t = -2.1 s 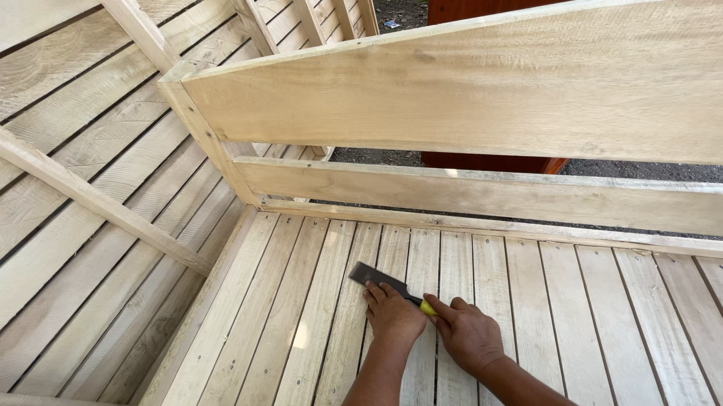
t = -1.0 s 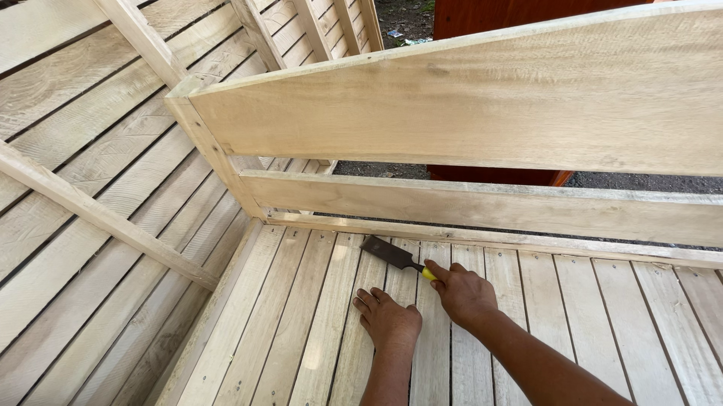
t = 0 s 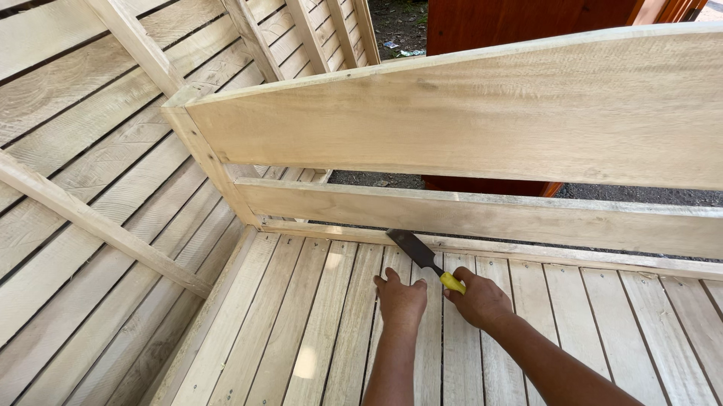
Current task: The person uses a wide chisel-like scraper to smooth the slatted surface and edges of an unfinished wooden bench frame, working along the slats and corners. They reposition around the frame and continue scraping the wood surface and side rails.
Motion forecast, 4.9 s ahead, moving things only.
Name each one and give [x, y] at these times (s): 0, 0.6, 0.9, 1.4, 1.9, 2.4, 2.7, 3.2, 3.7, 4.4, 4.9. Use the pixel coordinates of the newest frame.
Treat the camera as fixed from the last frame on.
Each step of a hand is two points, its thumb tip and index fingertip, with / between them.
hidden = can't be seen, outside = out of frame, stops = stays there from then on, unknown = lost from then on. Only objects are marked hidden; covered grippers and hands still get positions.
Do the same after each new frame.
wide chisel with yellow handle: [428, 262] [410, 260] [427, 262] [421, 264] [418, 264] [401, 258] [404, 260] [396, 271] [378, 268] [413, 286] [445, 324]
left hand: [422, 282]/[384, 270] [409, 287]/[379, 279] [414, 288]/[387, 276] [429, 290]/[403, 276] [427, 288]/[403, 275] [419, 286]/[397, 275] [412, 288]/[393, 278] [395, 277]/[403, 265] [385, 268]/[389, 266] [420, 290]/[401, 274] [456, 345]/[425, 314]
right hand: [446, 292]/[457, 282] [436, 278]/[435, 264] [455, 278]/[452, 264] [447, 282]/[446, 269] [445, 283]/[443, 266] [426, 276]/[423, 260] [427, 277]/[421, 260] [414, 308]/[419, 303] [396, 302]/[395, 284] [425, 332]/[425, 311] [462, 374]/[466, 345]

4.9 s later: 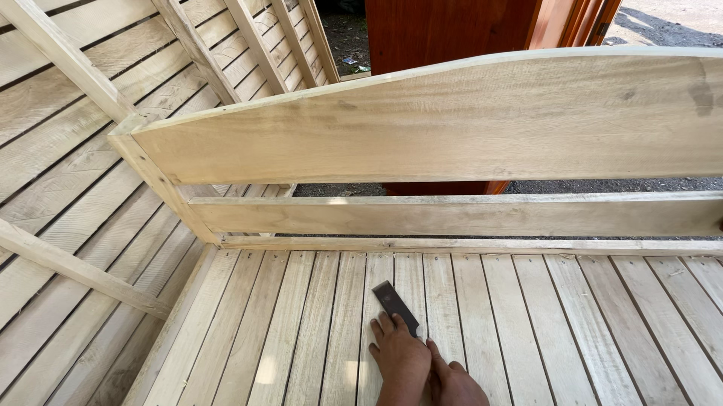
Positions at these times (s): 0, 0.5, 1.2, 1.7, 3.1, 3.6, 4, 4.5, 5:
wide chisel with yellow handle: [409, 323] [416, 310] [418, 301] [417, 295] [421, 289] [431, 321] [428, 311] [422, 306] [432, 310]
left hand: [418, 340]/[389, 315] [430, 329]/[407, 305] [434, 321]/[407, 293] [432, 323]/[406, 286] [423, 321]/[409, 282] [439, 361]/[424, 322] [429, 343]/[417, 301] [425, 331]/[410, 296] [432, 337]/[422, 301]
right hand: [429, 369]/[431, 341] [440, 354]/[439, 326] [443, 332]/[441, 309] [442, 324]/[439, 302] [449, 313]/[443, 293] [468, 347]/[457, 325] [460, 338]/[454, 318] [452, 335]/[446, 313] [464, 339]/[456, 317]

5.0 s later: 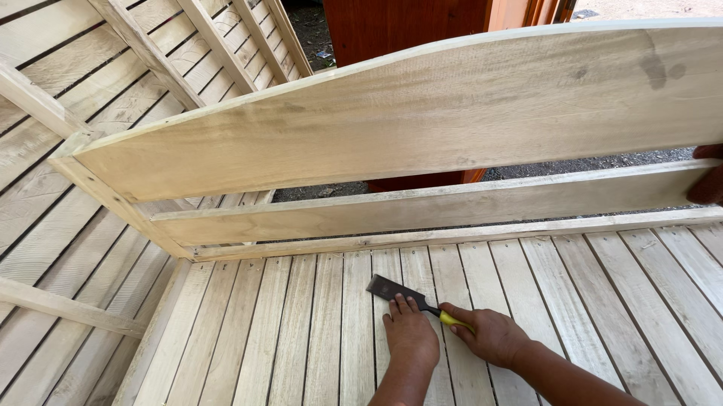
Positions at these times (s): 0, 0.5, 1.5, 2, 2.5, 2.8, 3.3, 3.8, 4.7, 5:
wide chisel with yellow handle: [418, 302] [428, 296] [430, 301] [432, 301] [546, 324] [552, 319] [586, 340] [577, 333] [550, 308] [548, 312]
left hand: [419, 329]/[407, 293] [426, 325]/[415, 286] [424, 343]/[427, 295] [442, 339]/[422, 297] [546, 362]/[535, 313] [545, 357]/[538, 307] [578, 382]/[574, 328] [567, 370]/[563, 319] [544, 349]/[538, 294] [544, 354]/[535, 298]
right hand: [451, 327]/[443, 307] [456, 323]/[451, 303] [455, 331]/[452, 307] [461, 339]/[458, 312] [581, 375]/[579, 344] [579, 365]/[577, 334] [622, 382]/[616, 355] [606, 371]/[602, 349] [562, 351]/[568, 325] [560, 375]/[570, 341]

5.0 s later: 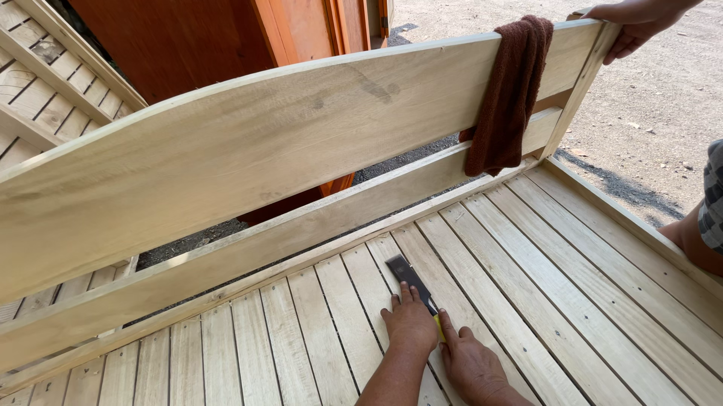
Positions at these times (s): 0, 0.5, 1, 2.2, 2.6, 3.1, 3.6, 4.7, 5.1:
wide chisel with yellow handle: [421, 293] [420, 291] [417, 291] [416, 276] [408, 265] [404, 265] [403, 264] [394, 268] [392, 272]
left hand: [427, 332]/[410, 284] [436, 326]/[416, 312] [436, 323]/[428, 297] [397, 336]/[393, 299] [396, 334]/[395, 299] [395, 331]/[395, 299] [396, 332]/[396, 298] [394, 332]/[399, 299] [389, 326]/[396, 300]
right hand: [442, 345]/[445, 312] [441, 341]/[438, 301] [443, 340]/[442, 312] [429, 316]/[436, 289] [421, 300]/[428, 274] [420, 300]/[425, 272] [416, 298]/[419, 270] [411, 308]/[412, 276] [407, 308]/[410, 277]

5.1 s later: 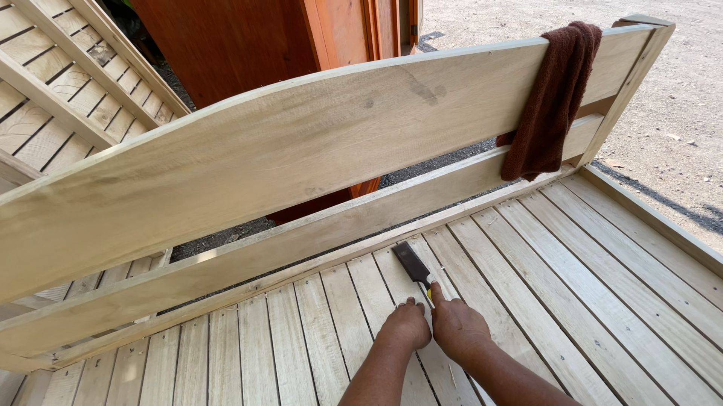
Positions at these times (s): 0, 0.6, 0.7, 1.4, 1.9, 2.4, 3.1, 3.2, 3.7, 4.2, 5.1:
wide chisel with yellow handle: [419, 275] [412, 274] [415, 274] [448, 299] [450, 301] [444, 294] [440, 303] [440, 309] [438, 303] [430, 291] [441, 293]
left hand: [414, 329]/[421, 303] [421, 289]/[407, 284] [427, 287]/[412, 283] [455, 319]/[443, 296] [464, 342]/[460, 305] [459, 326]/[450, 293] [470, 356]/[449, 314] [470, 354]/[453, 320] [468, 349]/[449, 311] [440, 325]/[435, 291] [461, 323]/[450, 300]
right hand: [434, 312]/[437, 281] [428, 314]/[427, 279] [434, 314]/[431, 278] [463, 349]/[468, 316] [480, 353]/[478, 318] [468, 350]/[470, 315] [464, 371]/[470, 370] [471, 368]/[479, 363] [469, 368]/[473, 364] [451, 341]/[451, 305] [467, 358]/[471, 344]

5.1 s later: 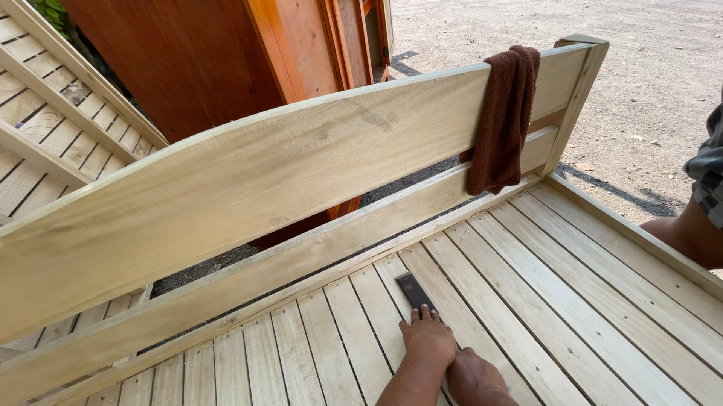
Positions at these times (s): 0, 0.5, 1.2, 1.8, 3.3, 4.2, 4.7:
wide chisel with yellow handle: [426, 309] [425, 308] [420, 297] [435, 324] [431, 326] [443, 317] [465, 325]
left hand: [447, 338]/[436, 315] [436, 344]/[429, 309] [430, 328]/[424, 296] [448, 367]/[442, 329] [440, 374]/[438, 329] [448, 359]/[449, 317] [482, 379]/[468, 319]
right hand: [456, 374]/[460, 359] [451, 364]/[451, 327] [439, 346]/[441, 308] [464, 389]/[463, 347] [460, 386]/[456, 344] [463, 363]/[463, 331] [490, 377]/[500, 365]

